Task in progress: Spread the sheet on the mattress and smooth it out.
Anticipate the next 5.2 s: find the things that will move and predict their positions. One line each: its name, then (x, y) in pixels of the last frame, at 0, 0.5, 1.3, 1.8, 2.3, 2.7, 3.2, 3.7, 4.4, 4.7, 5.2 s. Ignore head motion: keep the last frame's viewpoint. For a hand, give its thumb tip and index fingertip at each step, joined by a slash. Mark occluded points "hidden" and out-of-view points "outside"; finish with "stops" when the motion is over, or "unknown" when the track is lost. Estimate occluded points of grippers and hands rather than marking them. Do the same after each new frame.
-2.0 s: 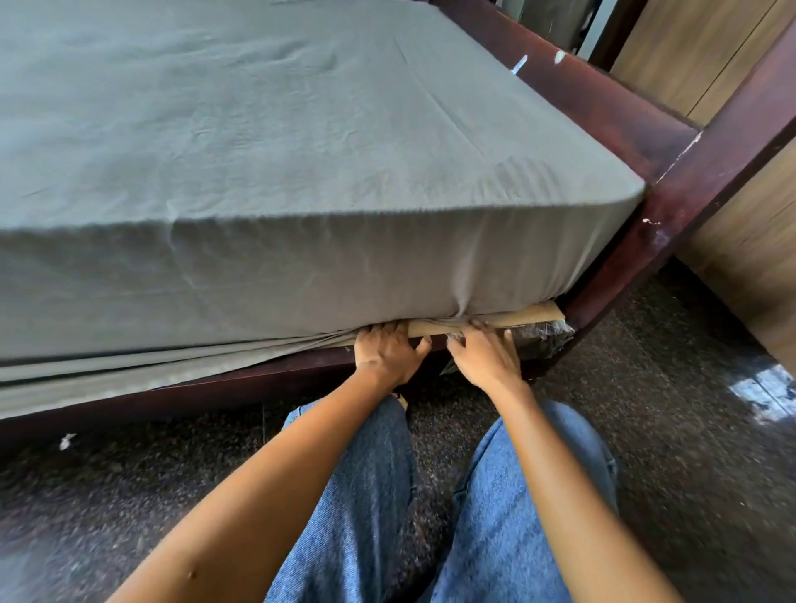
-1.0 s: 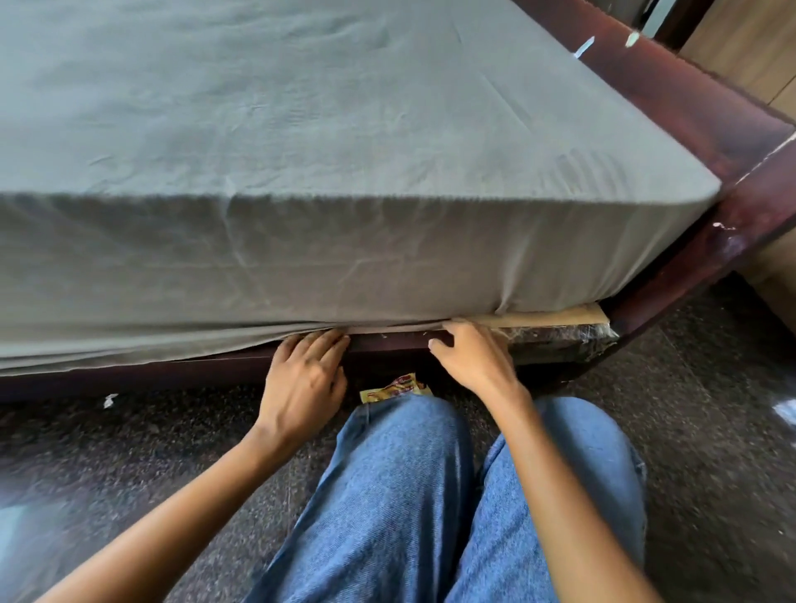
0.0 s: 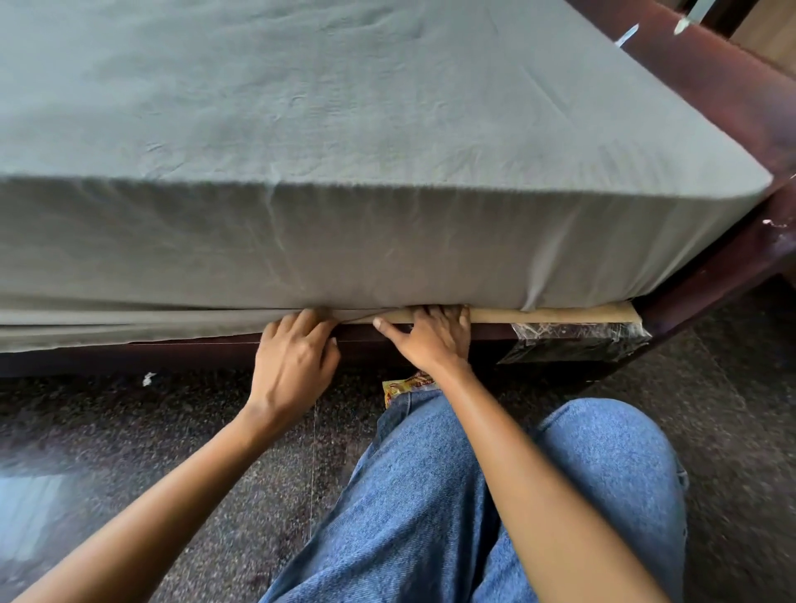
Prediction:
grey bed sheet: (348, 162) (336, 164) (308, 157) (231, 151) (177, 160) (164, 166) (144, 168) (94, 177) (119, 161) (122, 172) (97, 138)
left hand: (328, 341)/(326, 329) (313, 345)/(308, 326) (241, 359)/(252, 347) (185, 358)/(190, 329) (167, 355)/(173, 326) (154, 339)/(162, 326) (151, 324)/(159, 317) (36, 364)/(52, 343) (53, 320)/(60, 333) (54, 316)/(69, 318) (62, 341)/(55, 318)
right hand: (375, 320)/(415, 313) (393, 355)/(417, 317) (284, 339)/(337, 313) (254, 340)/(266, 323) (191, 359)/(230, 322) (158, 337)/(222, 313) (162, 367)/(156, 316) (108, 371)/(104, 322) (54, 377)/(60, 308) (100, 394)/(75, 320) (28, 361)/(33, 333)

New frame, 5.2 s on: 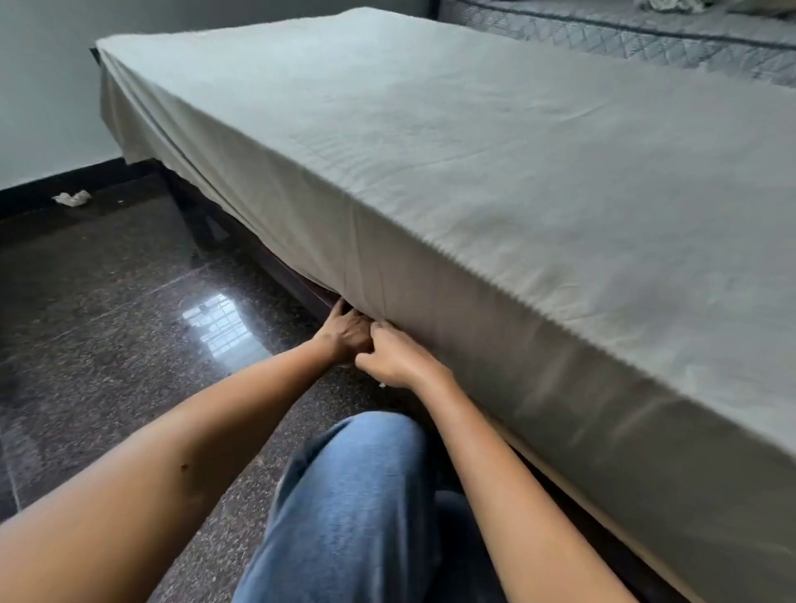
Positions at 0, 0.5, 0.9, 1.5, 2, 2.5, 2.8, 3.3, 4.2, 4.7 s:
grey bed sheet: (498, 224) (455, 210) (419, 179) (373, 152) (395, 166) (386, 176) (388, 164) (394, 181) (367, 180) (357, 174)
left hand: (375, 340)/(380, 319) (379, 333)/(383, 323) (326, 334)/(359, 318) (251, 275)/(283, 269) (287, 280)/(312, 271) (276, 267)/(306, 268) (285, 289)/(326, 271) (282, 277)/(319, 258) (250, 246)/(248, 235) (246, 215)/(244, 233)
right hand: (359, 354)/(370, 331) (364, 358)/(366, 329) (354, 353)/(373, 340) (298, 302)/(340, 294) (274, 294)/(341, 291) (298, 288)/(341, 297) (285, 292)/(312, 290) (376, 345)/(399, 338) (339, 308)/(350, 307) (298, 293)/(325, 286)

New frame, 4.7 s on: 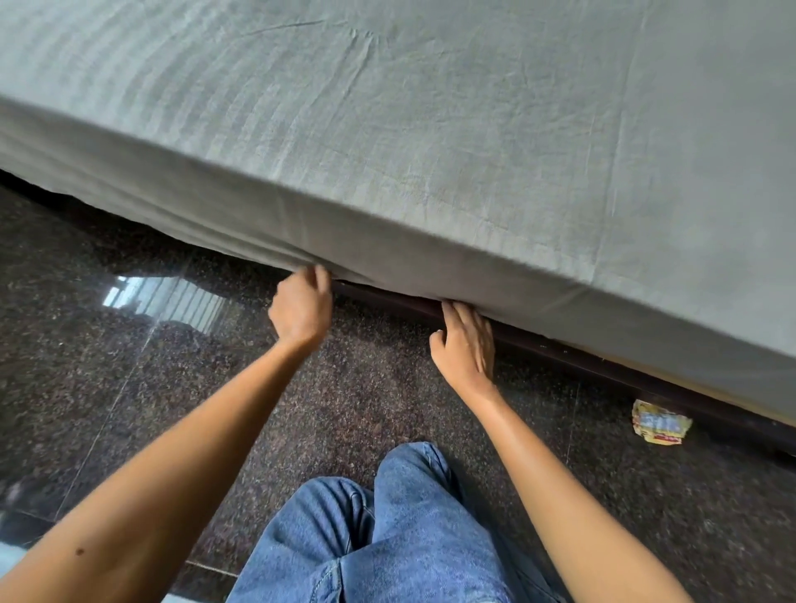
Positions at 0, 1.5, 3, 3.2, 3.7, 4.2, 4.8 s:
grey bed sheet: (435, 162) (384, 103) (286, 41) (290, 38) (305, 3) (244, 7) (259, 5)
left hand: (316, 264)/(314, 281) (249, 278)/(261, 256) (199, 288)/(213, 284) (175, 291)/(191, 292) (180, 226)/(178, 215) (88, 238)/(105, 208) (142, 221)/(174, 202)
right hand: (437, 333)/(445, 305) (329, 324)/(329, 292) (245, 301)/(244, 253) (230, 284)/(230, 245) (180, 271)/(197, 226) (129, 261)/(166, 209) (165, 301)/(194, 249)

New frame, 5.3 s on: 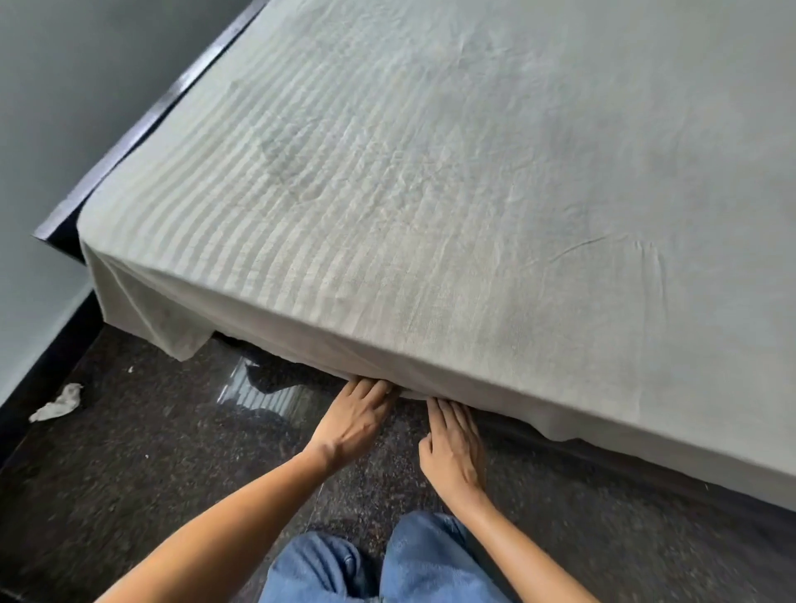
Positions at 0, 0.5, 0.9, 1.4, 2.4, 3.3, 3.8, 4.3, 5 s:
grey bed sheet: (473, 224) (472, 267) (485, 271) (480, 287) (437, 268) (391, 252) (354, 245) (350, 236) (334, 231)
left hand: (376, 415)/(395, 393) (402, 418)/(409, 392) (392, 412)/(398, 387) (391, 389)/(401, 372) (326, 397)/(334, 366) (279, 375)/(293, 354) (256, 371)/(265, 345) (248, 342)/(252, 316) (234, 359)/(235, 331)
right hand: (432, 433)/(428, 409) (429, 432)/(431, 407) (426, 446)/(430, 413) (419, 430)/(417, 383) (341, 404)/(360, 363) (354, 430)/(346, 391) (284, 383)/(273, 354) (261, 378)/(273, 329) (279, 391)/(272, 331)

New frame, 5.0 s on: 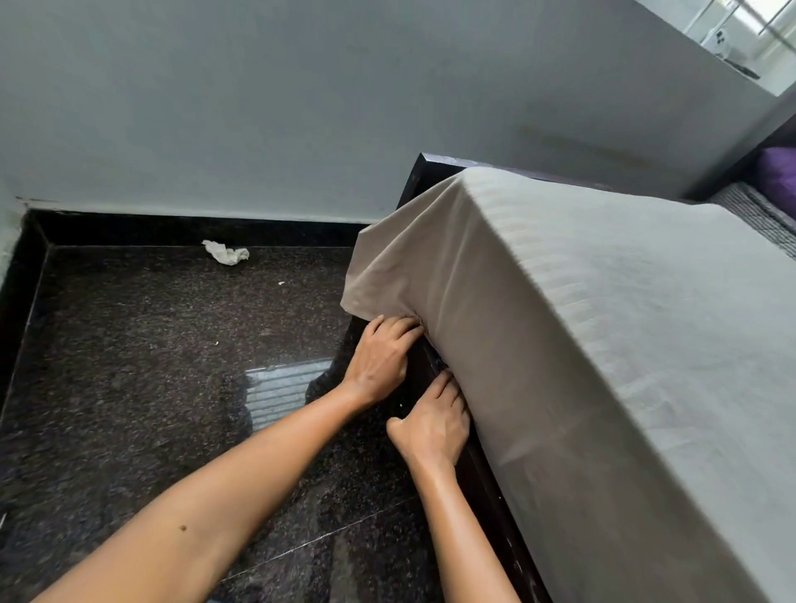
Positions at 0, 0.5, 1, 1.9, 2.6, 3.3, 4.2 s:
grey bed sheet: (616, 354) (597, 348) (611, 351) (607, 291) (598, 263) (596, 277) (575, 268)
left hand: (401, 353)/(418, 336) (415, 322)/(415, 326) (393, 323)/(425, 318) (390, 302)/(413, 297) (377, 252)/(395, 253) (400, 261)/(410, 276) (401, 267)/(417, 265)
right hand: (396, 418)/(452, 368) (397, 407)/(440, 364) (378, 432)/(376, 413) (405, 304)/(398, 276) (406, 303)/(410, 269) (389, 322)/(387, 328) (421, 344)/(413, 342)

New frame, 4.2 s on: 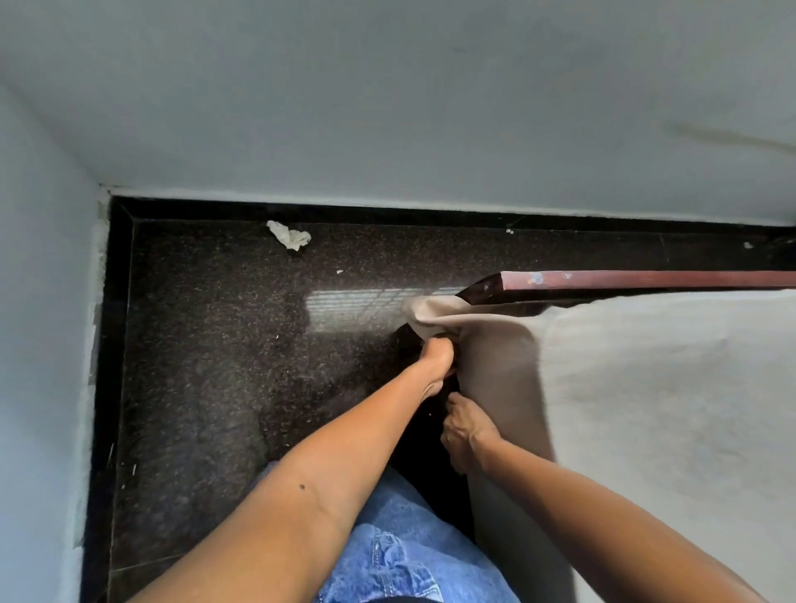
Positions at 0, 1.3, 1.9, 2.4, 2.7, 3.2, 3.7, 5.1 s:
grey bed sheet: (634, 429) (646, 407) (654, 417) (660, 422) (673, 420) (710, 425) (714, 458) outside
left hand: (452, 342)/(469, 344) (487, 320)/(500, 324) (476, 317)/(483, 324) (515, 318)/(536, 332) (501, 315)/(513, 326) (650, 356)/(652, 331) (622, 359)/(620, 317) outside
right hand: (448, 451)/(444, 429) (447, 435)/(439, 414) (439, 435)/(433, 416) (573, 312)/(551, 313) (549, 298)/(563, 334) (652, 328)/(644, 302) (643, 325)/(647, 310) outside

